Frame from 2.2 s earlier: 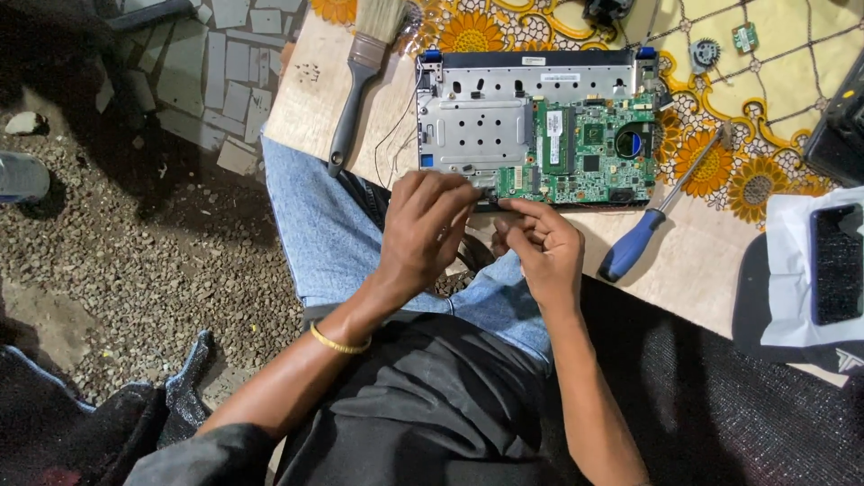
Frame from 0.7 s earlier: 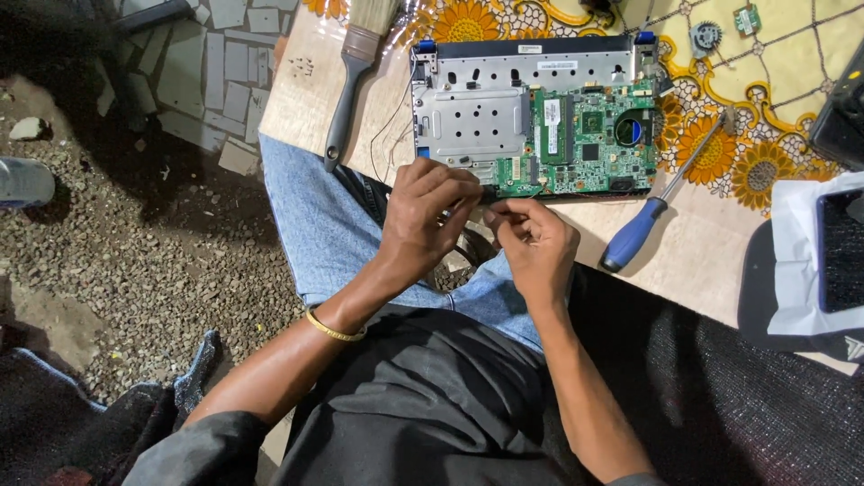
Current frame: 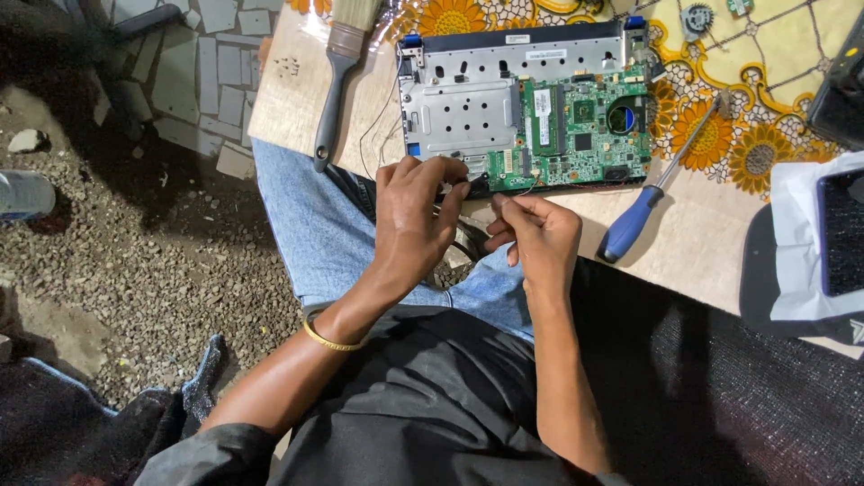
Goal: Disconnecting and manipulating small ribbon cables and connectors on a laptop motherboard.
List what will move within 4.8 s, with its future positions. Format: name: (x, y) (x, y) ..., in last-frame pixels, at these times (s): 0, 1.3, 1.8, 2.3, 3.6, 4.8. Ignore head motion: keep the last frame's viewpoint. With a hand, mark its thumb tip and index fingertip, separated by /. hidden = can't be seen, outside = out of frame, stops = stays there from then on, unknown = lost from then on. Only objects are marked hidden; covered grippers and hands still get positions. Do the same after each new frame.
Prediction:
small black wired speaker: (474, 186) (467, 241) (497, 214) (494, 207) hidden hidden
left hand: (469, 184)/(470, 174) (469, 245)/(470, 221) (499, 226)/(490, 201) (481, 213)/(497, 176) (455, 189)/(493, 167) (495, 189)/(487, 172)
right hand: (501, 204)/(496, 210) (510, 202)/(511, 204) (511, 220)/(513, 212) (520, 197)/(516, 192) (539, 172)/(535, 185) (558, 174)/(553, 194)

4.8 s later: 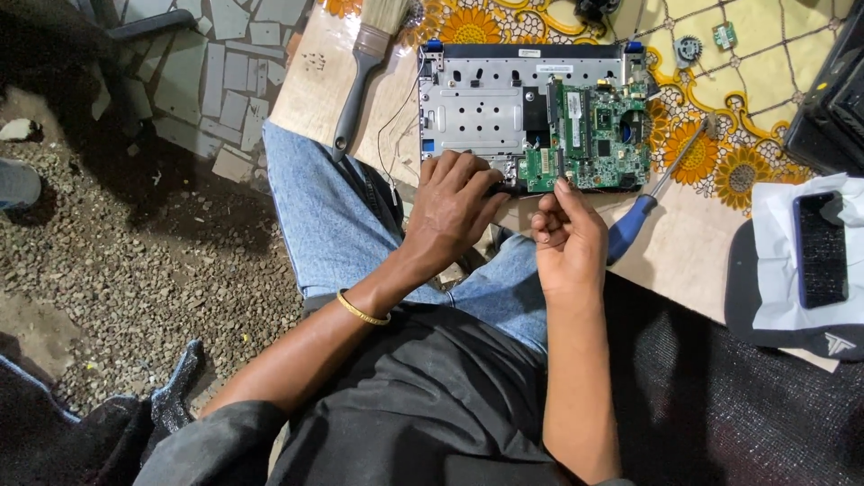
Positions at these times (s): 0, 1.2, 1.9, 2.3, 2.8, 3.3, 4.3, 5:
left hand: (508, 194)/(501, 177) (511, 188)/(514, 177) (504, 209)/(523, 163) (505, 191)/(497, 177) (501, 184)/(506, 171) (504, 162)/(492, 140) (516, 191)/(513, 171) (513, 188)/(513, 183)
right hand: (566, 184)/(561, 203) (571, 189)/(564, 208) (571, 187)/(567, 205) (582, 186)/(577, 202) (600, 185)/(592, 202) (579, 192)/(577, 206) stops

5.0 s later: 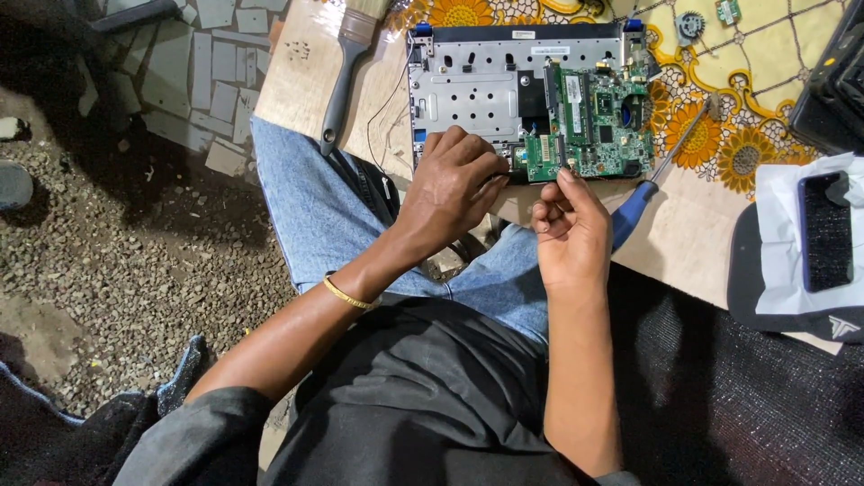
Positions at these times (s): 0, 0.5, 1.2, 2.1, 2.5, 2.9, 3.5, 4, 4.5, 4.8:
small black wired speaker: hidden hidden (516, 178) (517, 176) (517, 175) (516, 173) (516, 173) (516, 175) (492, 180) (486, 177)
left hand: (505, 176)/(506, 171) (505, 176)/(509, 173) (505, 177)/(510, 172) (507, 173)/(513, 169) (503, 170)/(509, 172) (504, 170)/(503, 164) (503, 166)/(501, 164) (504, 175)/(502, 178) (494, 185)/(484, 193) (482, 183)/(475, 185)
right hand: (569, 173)/(566, 192) (566, 175)/(563, 194) (569, 176)/(565, 194) (567, 175)/(563, 196) (566, 172)/(563, 191) (571, 169)/(568, 189) (571, 179)/(567, 198) (574, 188)/(568, 207) (564, 191)/(560, 206) (553, 183)/(548, 198)

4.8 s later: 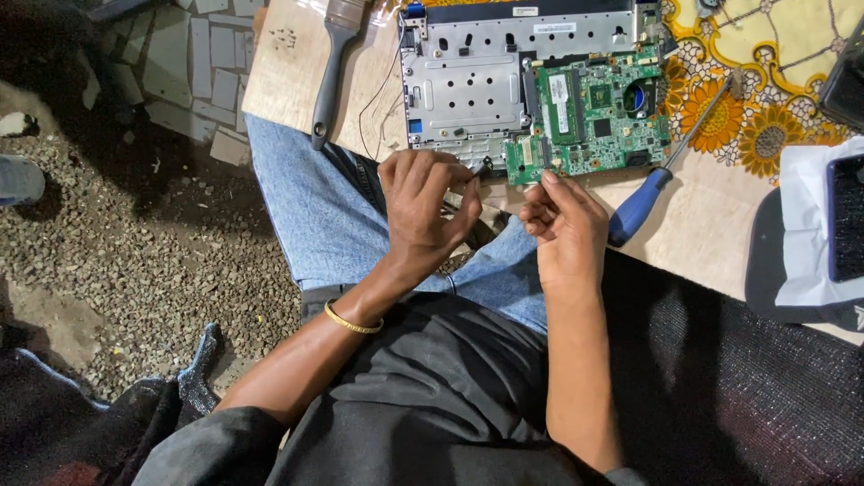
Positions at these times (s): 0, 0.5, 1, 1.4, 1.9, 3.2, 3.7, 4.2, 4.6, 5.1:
small black wired speaker: (481, 170) (498, 163) (465, 158) (470, 158) (484, 170) (482, 171) stops
left hand: (477, 176)/(469, 179) (498, 165)/(495, 156) (467, 162)/(467, 135) (469, 162)/(472, 138) (481, 183)/(489, 164) (477, 167)/(479, 161) (480, 175)/(479, 159) (470, 167)/(480, 161) (465, 176)/(479, 155) (462, 172)/(477, 154)
right hand: (552, 173)/(547, 189) (570, 172)/(563, 193) (539, 166)/(538, 181) (530, 166)/(526, 183) (573, 166)/(556, 187) (570, 193)/(560, 206) (553, 194)/(545, 207) stops

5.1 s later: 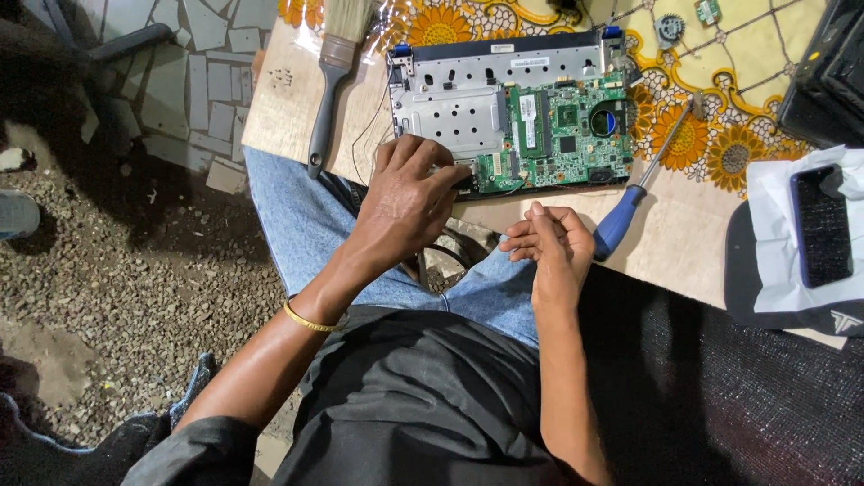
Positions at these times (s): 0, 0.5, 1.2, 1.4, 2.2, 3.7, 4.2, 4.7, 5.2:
small black wired speaker: (464, 185) (459, 221) stops
small round cooling fan: (670, 28) (670, 28) (670, 28) (670, 28) (670, 28) (670, 28) (670, 28) (670, 54) (708, 118)
left hand: (452, 190)/(465, 172) (455, 193)/(460, 170) (296, 224)/(287, 216) (274, 195)/(264, 187) (277, 186)/(275, 182) (291, 195)/(288, 190) stops
right hand: (539, 206)/(533, 217) (532, 229)/(524, 235) (686, 214)/(675, 228) (686, 209)/(673, 225) (688, 201)/(679, 214) (697, 159)/(718, 145) (726, 113)/(733, 107) (656, 66)/(677, 51) (699, 113)/(717, 108)

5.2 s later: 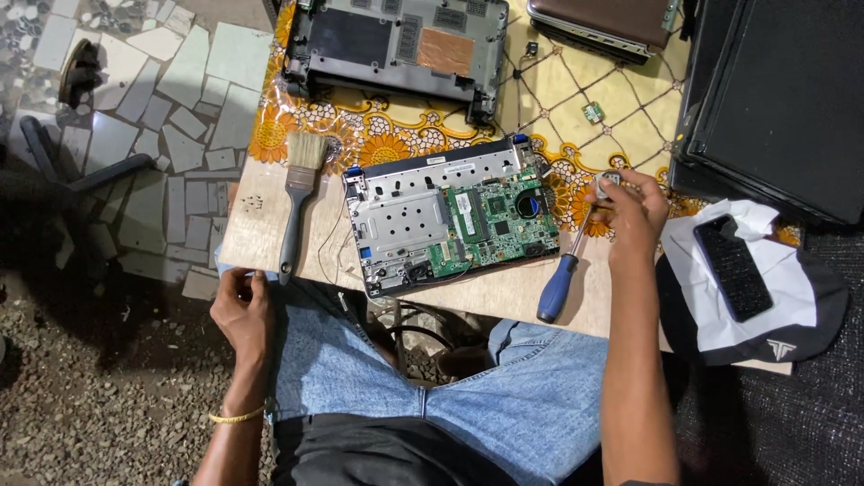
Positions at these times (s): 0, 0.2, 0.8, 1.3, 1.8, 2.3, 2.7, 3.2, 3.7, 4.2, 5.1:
green laptop motherboard: (494, 220) (494, 220) (494, 220) (468, 248) (510, 293) stops
open laptop chassis with metal plate: (450, 216) (450, 216) (450, 216) (422, 217) (425, 223) stops
small round cooling fan: (607, 184) (590, 176) (562, 161) (568, 173) stops
left hand: (257, 272)/(254, 270) (256, 272)/(254, 274) (245, 277)/(244, 272) (332, 267)/(313, 236) (447, 263)/(454, 250) (509, 226)/(508, 217) (510, 224)/(508, 217) (509, 224)/(510, 220) (506, 223)/(511, 216) (509, 233)/(509, 224) (510, 232)/(507, 227)
right hand: (604, 180)/(618, 175) (590, 168)/(596, 161) (546, 176)/(552, 168) (531, 234)/(537, 225) (532, 220)/(538, 211) (524, 215)/(524, 210) (519, 214)/(526, 211) (523, 219)/(527, 212) (525, 222)/(525, 214) (522, 223)/(527, 217) (525, 243)/(524, 221)

